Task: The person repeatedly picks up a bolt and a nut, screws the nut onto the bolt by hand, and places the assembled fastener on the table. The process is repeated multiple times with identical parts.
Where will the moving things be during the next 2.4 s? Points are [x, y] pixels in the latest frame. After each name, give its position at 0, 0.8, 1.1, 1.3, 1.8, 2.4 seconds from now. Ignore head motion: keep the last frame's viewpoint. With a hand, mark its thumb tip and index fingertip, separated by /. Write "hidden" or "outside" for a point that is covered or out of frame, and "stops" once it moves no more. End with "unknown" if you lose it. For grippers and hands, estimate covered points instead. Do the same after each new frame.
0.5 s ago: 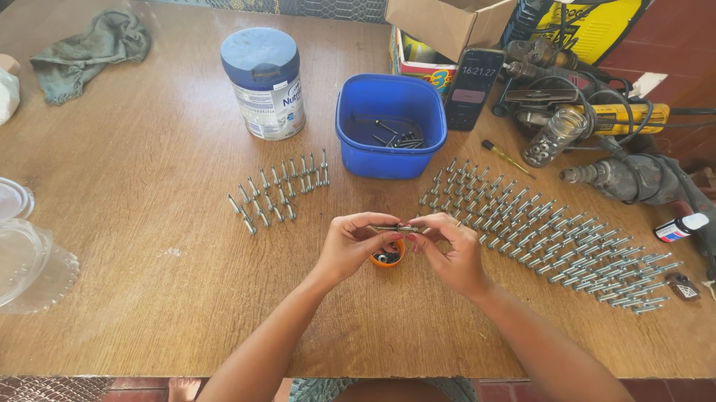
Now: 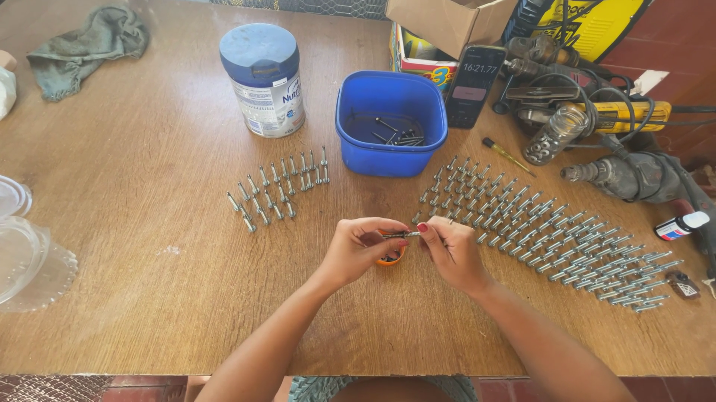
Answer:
left hand: [405, 243]/[405, 226] [411, 252]/[412, 233] [406, 239]/[405, 221] [402, 231]/[402, 215] [409, 243]/[406, 210] [405, 238]/[399, 202]
right hand: [421, 223]/[422, 247] [421, 221]/[435, 260] [418, 220]/[411, 238] [407, 232]/[389, 231] [398, 252]/[403, 246] [402, 242]/[390, 240]

